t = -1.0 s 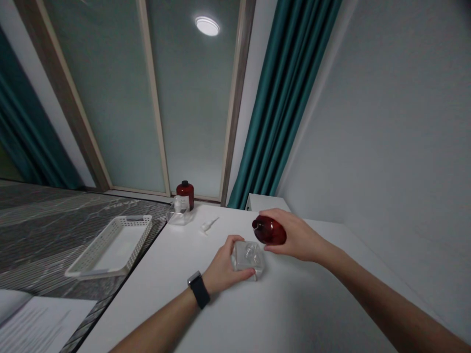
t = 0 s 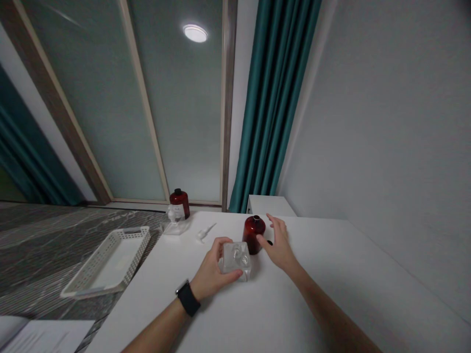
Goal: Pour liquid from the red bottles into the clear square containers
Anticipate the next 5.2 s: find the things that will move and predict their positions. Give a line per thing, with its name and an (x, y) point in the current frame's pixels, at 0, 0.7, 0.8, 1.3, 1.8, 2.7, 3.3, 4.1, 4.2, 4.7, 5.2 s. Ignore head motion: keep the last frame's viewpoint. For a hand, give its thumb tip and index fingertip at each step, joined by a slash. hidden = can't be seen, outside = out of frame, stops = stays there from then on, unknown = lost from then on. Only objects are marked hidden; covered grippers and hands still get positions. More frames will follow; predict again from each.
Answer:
clear square container: (236, 261) (242, 263) (244, 262) (253, 239) (253, 236) (249, 272) (247, 274) stops
left hand: (241, 271)/(232, 245) (248, 280)/(239, 247) (246, 283)/(241, 244) (247, 251)/(247, 224) (244, 249)/(245, 223) (239, 290)/(242, 261) (235, 275)/(238, 261) (236, 288)/(241, 259) (236, 288)/(242, 258) (198, 240)/(203, 228) (200, 243)/(204, 233)
right hand: (259, 237)/(266, 217) (250, 277)/(246, 247) (252, 276)/(248, 246) (261, 249)/(257, 219) (260, 248)/(259, 218) (259, 288)/(255, 265) (265, 284)/(259, 270) (258, 288)/(254, 260) (258, 288)/(254, 260) (260, 288)/(254, 260) (260, 287)/(258, 255)

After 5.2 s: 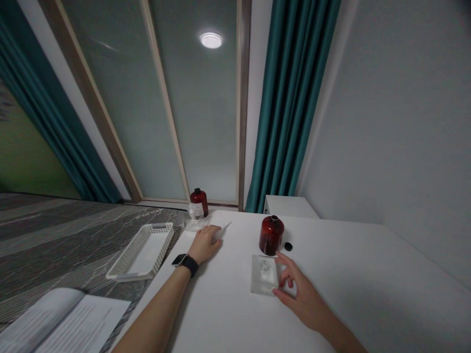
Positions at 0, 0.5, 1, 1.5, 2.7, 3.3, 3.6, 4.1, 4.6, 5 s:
white pump dispenser top: (219, 232) (223, 235) (244, 242) (270, 237) (272, 249) (266, 260) (263, 258) stops
left hand: (219, 240)/(222, 231) (219, 240)/(220, 234) (239, 244)/(240, 238) (274, 239)/(270, 232) (268, 251)/(266, 251) (259, 286)/(263, 258) (258, 281)/(261, 254) (256, 279)/(258, 251) stops
right hand: (279, 289)/(277, 256) (279, 289)/(278, 251) (284, 272)/(273, 260) (275, 242)/(273, 236) (273, 255)/(271, 244) (269, 267)/(265, 255) (266, 264)/(266, 244) (260, 260)/(258, 248) stops

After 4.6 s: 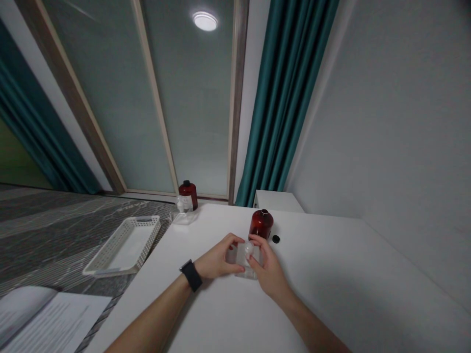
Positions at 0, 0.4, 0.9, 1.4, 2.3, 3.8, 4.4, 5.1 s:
right hand: (248, 255)/(249, 236) (250, 254)/(248, 239) (248, 256)/(255, 231) (249, 255)/(257, 230) (249, 255)/(255, 231) (247, 257)/(251, 233) (247, 258)/(246, 234) (249, 256)/(251, 238)

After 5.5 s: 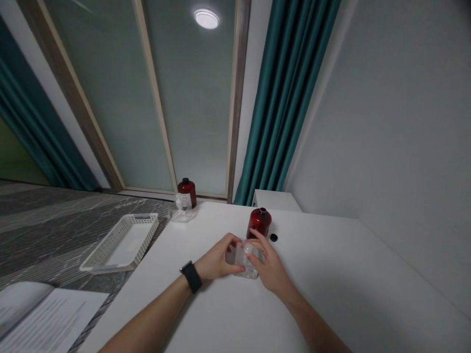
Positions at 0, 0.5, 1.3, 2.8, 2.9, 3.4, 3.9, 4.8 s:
white pump dispenser top: (249, 249) (251, 250) hidden (251, 258) stops
left hand: (244, 271)/(243, 247) (245, 272)/(248, 246) (247, 272)/(246, 248) (248, 280)/(245, 253) (248, 285)/(247, 253) (245, 283)/(246, 253) (246, 282)/(247, 253) (237, 245)/(242, 231)
right hand: (247, 253)/(250, 230) (253, 253)/(249, 242) (247, 251)/(250, 254) (249, 272)/(248, 247) (252, 276)/(251, 247) (257, 281)/(256, 247) (255, 284)/(255, 246) (275, 238)/(272, 235)

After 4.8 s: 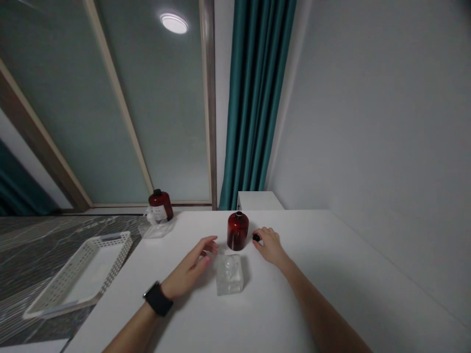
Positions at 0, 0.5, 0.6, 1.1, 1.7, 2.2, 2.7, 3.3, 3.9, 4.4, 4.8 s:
small black bottle cap: (256, 237) (258, 239) (257, 237) (247, 209) (235, 207) stops
left hand: (213, 256)/(218, 240) (239, 230)/(236, 208) (241, 231)/(238, 209) (239, 232)/(237, 212) (237, 230)/(234, 211) (235, 228)/(236, 210) (235, 229)/(235, 212) (236, 229)/(235, 211) (239, 226)/(237, 211) (230, 219)/(234, 209) (232, 211)/(232, 207)
right hand: (256, 241)/(253, 238) (259, 242)/(257, 239) (258, 240)/(257, 239) (249, 211)/(247, 209) (239, 211)/(235, 207) (238, 212)/(234, 210) (241, 208)/(235, 207) (241, 208)/(234, 205) (239, 214)/(232, 205) (237, 234)/(238, 212) (236, 232)/(238, 206)

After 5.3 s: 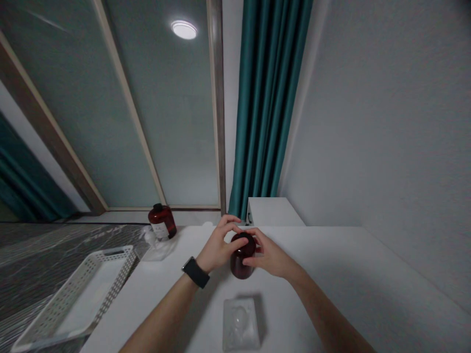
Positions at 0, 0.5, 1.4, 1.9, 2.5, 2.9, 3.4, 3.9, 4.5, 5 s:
red bottle with white label: (243, 257) (242, 260) (237, 248) (237, 240) (237, 224) stops
clear square container: (241, 325) (241, 325) (241, 325) (241, 325) (241, 325) (241, 325) (240, 328) (261, 295) (308, 258) (339, 246)
white pump dispenser top: (240, 318) (240, 318) (240, 318) (240, 318) (240, 318) (240, 318) (241, 316) (260, 287) (307, 253) (338, 242)
small black bottle cap: (244, 237) (243, 239) (237, 231) (238, 223) (238, 209) stops
left hand: (247, 237)/(242, 238) (247, 243)/(239, 242) (230, 262)/(231, 242) (232, 259)/(231, 237) (233, 241)/(230, 224) (216, 249)/(223, 252) outside/(237, 305) (252, 324)/(256, 281) (304, 275)/(304, 250) (332, 258)/(329, 239)
right hand: (244, 263)/(242, 237) (241, 268)/(240, 239) (238, 264)/(244, 231) (240, 259)/(240, 233) (238, 242)/(239, 221) (262, 260)/(249, 251) outside/(238, 300) (271, 321)/(260, 273) (318, 278)/(308, 243) (384, 251)/(380, 242)

